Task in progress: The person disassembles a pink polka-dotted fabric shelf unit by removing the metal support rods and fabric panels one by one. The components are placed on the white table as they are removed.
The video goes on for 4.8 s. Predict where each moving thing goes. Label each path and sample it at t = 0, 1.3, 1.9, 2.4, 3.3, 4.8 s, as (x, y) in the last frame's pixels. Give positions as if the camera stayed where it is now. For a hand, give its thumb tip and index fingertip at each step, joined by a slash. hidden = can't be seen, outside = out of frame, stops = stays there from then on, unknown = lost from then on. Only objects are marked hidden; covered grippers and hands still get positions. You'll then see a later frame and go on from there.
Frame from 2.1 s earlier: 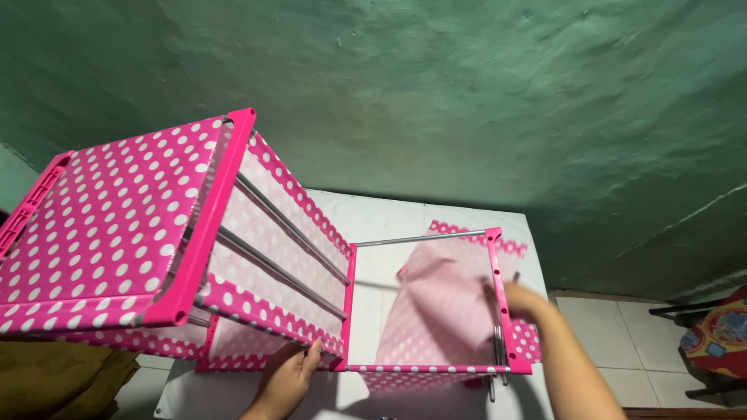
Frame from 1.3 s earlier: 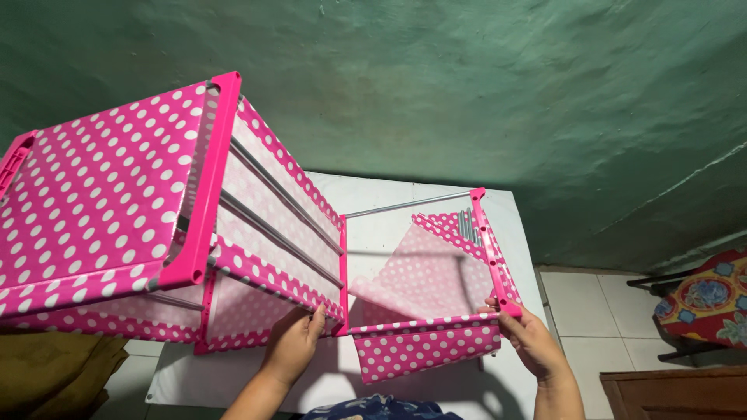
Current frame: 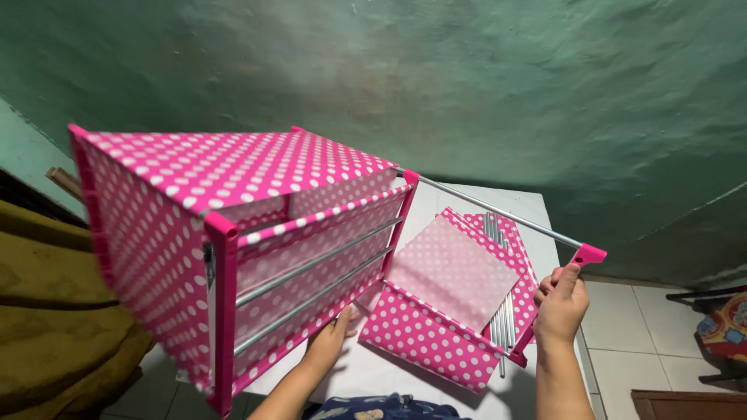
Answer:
pink polka-dot shelf unit: (239, 251) (251, 276) (245, 282) (243, 279) (228, 276) (243, 263)
pink polka-dot fabric panel: (438, 303) (441, 335) (435, 335) (437, 320) (431, 304) (429, 314)
pink plastic connector bar: (551, 303) (526, 373) (527, 365) (521, 359) (514, 355) (521, 404)
silver metal rod: (500, 211) (463, 283) (468, 272) (457, 272) (440, 261) (463, 281)
left hand: (346, 311)/(354, 315) (517, 312)/(489, 317) (520, 290)/(497, 294) (423, 292)/(411, 279) (468, 364)/(479, 359) (472, 370)/(477, 369)
right hand: (579, 266)/(556, 280) (562, 351)/(536, 376) (505, 354)/(506, 348) (492, 347)/(494, 375) (490, 362)/(483, 369) (487, 376)/(492, 394)

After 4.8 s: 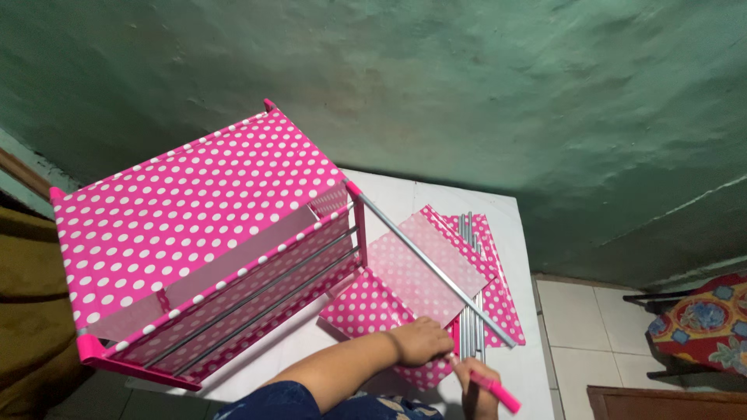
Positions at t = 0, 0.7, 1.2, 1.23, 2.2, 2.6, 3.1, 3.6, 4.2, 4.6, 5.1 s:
pink polka-dot shelf unit: (216, 245) (231, 242) (195, 229) (198, 229) (222, 235) stops
pink polka-dot fabric panel: (403, 301) (408, 302) (410, 301) (411, 301) (379, 299) (381, 300) (379, 299) (380, 309) (383, 302) stops
pink plastic connector bar: (487, 387) (535, 326) (609, 380) (615, 380) (511, 336) (504, 387) (519, 386) (650, 402) (462, 328) (495, 335) (490, 300)
silver metal rod: hidden (422, 314) (426, 333) (428, 333) (364, 338) (365, 327) (414, 312) (535, 288) (360, 309) (385, 367) (386, 299)
silver metal rod: (437, 270) (460, 262) (420, 253) (424, 254) (440, 245) stops
left hand: (442, 355)/(447, 354) (364, 213)/(390, 191) (357, 209)/(367, 200) (361, 208)/(371, 200) (432, 374)/(426, 363) (435, 328)/(431, 320) (409, 321)/(398, 310) (391, 306)/(390, 284) (415, 306)/(396, 307) (428, 324)/(421, 342) (430, 292)/(413, 292)
right hand: (456, 361)/(460, 378) (484, 338)/(489, 357) (523, 369)/(528, 390) (523, 368)/(529, 389) (461, 348)/(459, 366) (481, 363)/(472, 330) (521, 367)/(506, 349) (659, 405)/(636, 378) (468, 325)/(450, 335) (501, 323)/(482, 326) (499, 297)/(485, 314)

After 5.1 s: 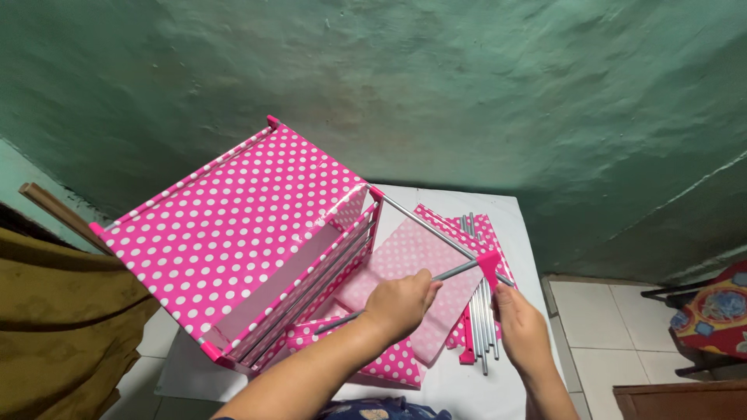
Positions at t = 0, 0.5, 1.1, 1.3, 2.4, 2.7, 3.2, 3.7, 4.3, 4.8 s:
pink polka-dot fabric panel: (391, 297) (391, 297) (391, 297) (391, 297) (391, 297) (391, 297) (391, 297) (391, 297) (377, 300) (378, 321)
pink plastic connector bar: (496, 292) (556, 327) (574, 352) (545, 295) (619, 330) (517, 310) (489, 295) (489, 278) stops
silver metal rod: (397, 297) (428, 377) (444, 382) (447, 306) (382, 365) (394, 295) (372, 316) (439, 297) (493, 281) (494, 284)
left hand: (438, 288)/(422, 289) (469, 336)/(470, 362) (466, 360)/(450, 378) (467, 315)/(461, 307) (438, 332)/(430, 356) (401, 287)/(407, 278) (371, 301)/(367, 295) (413, 311)/(397, 295) (307, 377)/(289, 347) (334, 392)/(338, 376)
right hand: (504, 288)/(492, 305) (560, 313)/(531, 317) (580, 361)/(556, 337) (551, 305)/(534, 316) (617, 303)/(618, 298) (514, 303)/(524, 283) (488, 286)/(493, 272) (469, 363)/(471, 347) (505, 315)/(510, 294) (389, 384)/(387, 351)

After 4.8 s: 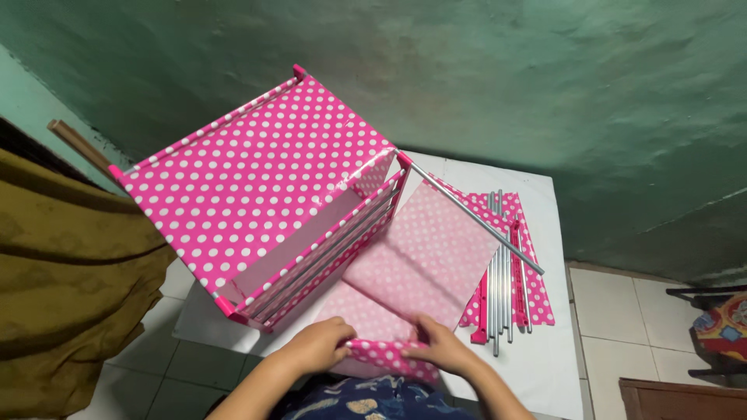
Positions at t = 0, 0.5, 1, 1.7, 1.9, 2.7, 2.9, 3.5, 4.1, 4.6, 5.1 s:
pink polka-dot shelf unit: (268, 201) (268, 201) (268, 201) (268, 201) (268, 201) (268, 201) (268, 201) (268, 201) (268, 201) (257, 197) (265, 182)
pink polka-dot fabric panel: (403, 292) (438, 308) (431, 271) (422, 273) (413, 281) (443, 240) (441, 246) (434, 254) (464, 264) stops
left hand: (349, 353)/(354, 339) (361, 314)/(368, 338) (341, 335)/(348, 291) (346, 323)/(348, 323) (336, 323)/(336, 328) (349, 291)/(352, 275) (335, 298)/(339, 287) (353, 301)/(358, 296) (353, 258)/(356, 237) (413, 184)/(415, 156) (412, 187)/(415, 159)
right hand: (403, 353)/(404, 322) (499, 337)/(493, 333) (503, 234)/(508, 225) (480, 228)/(492, 216) (456, 259)/(466, 242) (468, 234)/(478, 208) (464, 234)/(483, 213) (469, 256)/(473, 241) (549, 246)/(555, 239) (474, 241)/(471, 221) (465, 226)/(458, 229)

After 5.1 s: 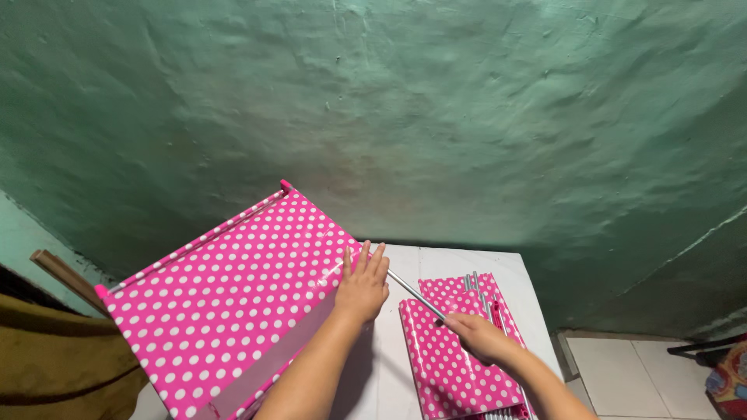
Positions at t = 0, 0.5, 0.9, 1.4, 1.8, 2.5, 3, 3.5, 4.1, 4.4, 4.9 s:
pink polka-dot shelf unit: (239, 306) (236, 319) (240, 311) (234, 311) (257, 304) (278, 304) (283, 319) (297, 325) (296, 328) (289, 338) (334, 327)
silver metal rod: (441, 315) (443, 318) (455, 335) (512, 334) (507, 339) (453, 395) stops
left hand: (386, 286)/(384, 258) (378, 288)/(379, 260) (381, 289)/(381, 259) (382, 286)/(380, 252) (270, 354)/(240, 317) outside outside (169, 370)/(152, 363) (178, 379)/(183, 391) (161, 391)/(176, 406) (217, 391)/(228, 408)
right hand: (443, 318)/(438, 321) (447, 316)/(438, 331) (464, 348)/(449, 353) (515, 366)/(517, 354) (511, 377)/(503, 357) (468, 361)/(463, 342) outside/(343, 409) outside (371, 401)/(380, 417) (366, 413)/outside (413, 414)/outside

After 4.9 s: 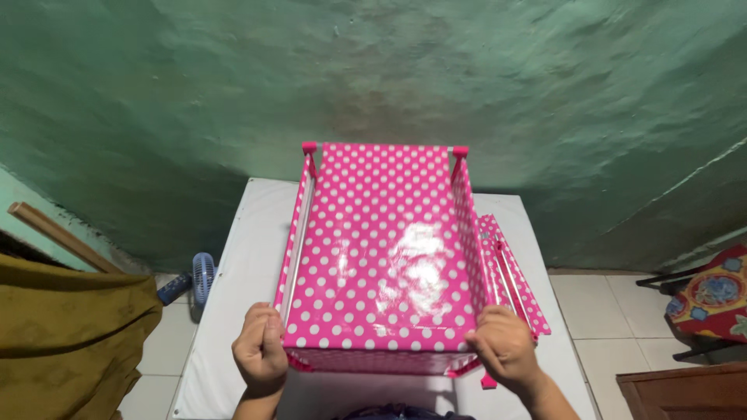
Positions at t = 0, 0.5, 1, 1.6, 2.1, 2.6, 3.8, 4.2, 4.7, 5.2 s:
pink polka-dot shelf unit: (383, 257) (379, 270) (382, 274) (367, 286) (376, 249) (342, 211) (338, 202) (337, 201) (320, 210) (303, 215)
left hand: (271, 317)/(282, 333) (256, 321)/(269, 337) (271, 325)/(281, 340) (225, 214)/(242, 240) (268, 142)/(265, 170) (333, 195)/(309, 155) (420, 244)/(421, 226) (437, 245)/(433, 223) (452, 218)/(435, 199) (422, 209)/(392, 202)
right hand: (464, 331)/(477, 346) (449, 363)/(459, 374) (450, 363)/(466, 371) (499, 216)/(482, 250) (452, 355)/(453, 324) (449, 296)/(440, 281) (459, 218)/(443, 207) (439, 237)/(444, 216) (437, 191)/(442, 196) (411, 202)/(417, 206)

